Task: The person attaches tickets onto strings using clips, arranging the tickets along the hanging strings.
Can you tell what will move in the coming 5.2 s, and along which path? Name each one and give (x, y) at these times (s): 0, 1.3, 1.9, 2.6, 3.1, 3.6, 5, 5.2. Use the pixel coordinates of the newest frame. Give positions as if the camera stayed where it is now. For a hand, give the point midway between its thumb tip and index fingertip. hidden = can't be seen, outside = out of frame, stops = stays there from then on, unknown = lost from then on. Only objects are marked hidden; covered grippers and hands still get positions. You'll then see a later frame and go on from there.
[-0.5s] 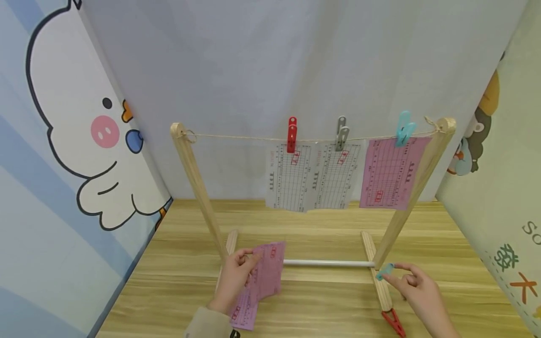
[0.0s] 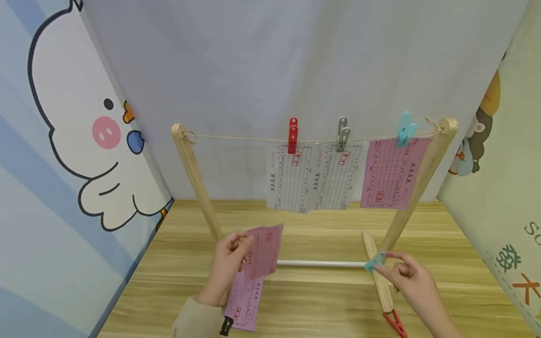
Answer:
pink paper ticket: (263, 251) (256, 210) (254, 185) (249, 174) (249, 174) (250, 178) (252, 174) (253, 180)
light blue clip: (375, 262) (335, 221) (314, 182) (278, 134) (253, 128) (250, 131) (250, 135) (249, 136)
left hand: (251, 233) (239, 190) (239, 165) (232, 154) stops
right hand: (369, 252) (335, 214) (312, 178) (274, 132) (248, 125) (243, 130) (244, 133) (250, 134)

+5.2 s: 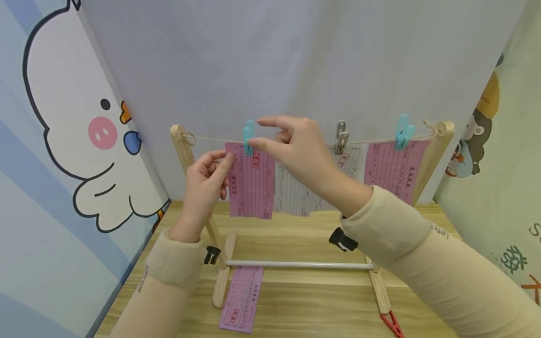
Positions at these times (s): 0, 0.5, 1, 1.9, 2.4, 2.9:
left hand: (231, 156) (229, 164) (227, 184) (228, 209) (227, 223) (230, 236)
right hand: (249, 136) (280, 162) (317, 195) (349, 225) (367, 241) (385, 259)

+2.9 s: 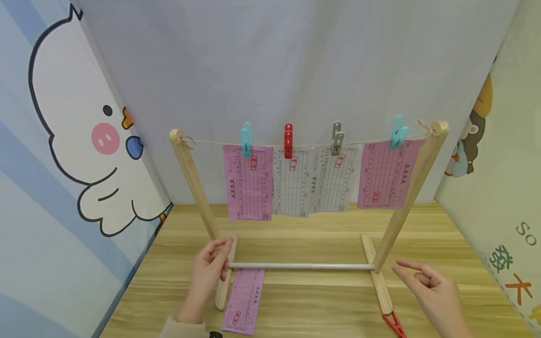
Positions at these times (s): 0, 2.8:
left hand: (231, 237) (243, 296)

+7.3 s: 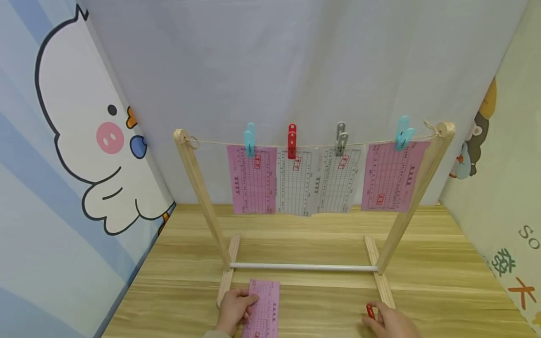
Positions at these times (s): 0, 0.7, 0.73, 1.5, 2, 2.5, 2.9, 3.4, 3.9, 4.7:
pink paper ticket: (263, 311) (258, 306) (258, 305) (251, 276) (247, 264) (243, 249) (243, 236) (239, 225) (234, 211) (224, 186)
red clip: (370, 312) (364, 295) (363, 294) (355, 281) (350, 266) (346, 251) (337, 242) (321, 229) (303, 210) (256, 152)
left hand: (255, 288) (249, 278) (249, 278) (244, 259) (237, 247) (231, 234) (228, 222) (225, 212) (219, 197) (208, 172)
right hand: (355, 304) (351, 287) (350, 287) (343, 273) (340, 261) (335, 247) (325, 239) (310, 227) (294, 209) (249, 150)

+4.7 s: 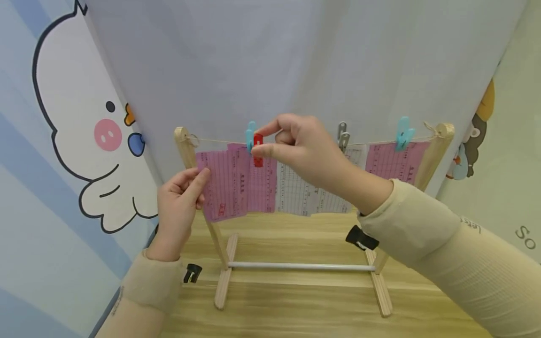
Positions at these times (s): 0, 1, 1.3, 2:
red clip: (258, 150) (219, 130) (219, 131) (221, 137)
left hand: (208, 171) (206, 158) stops
right hand: (252, 148) (214, 124) (214, 126) (215, 130)

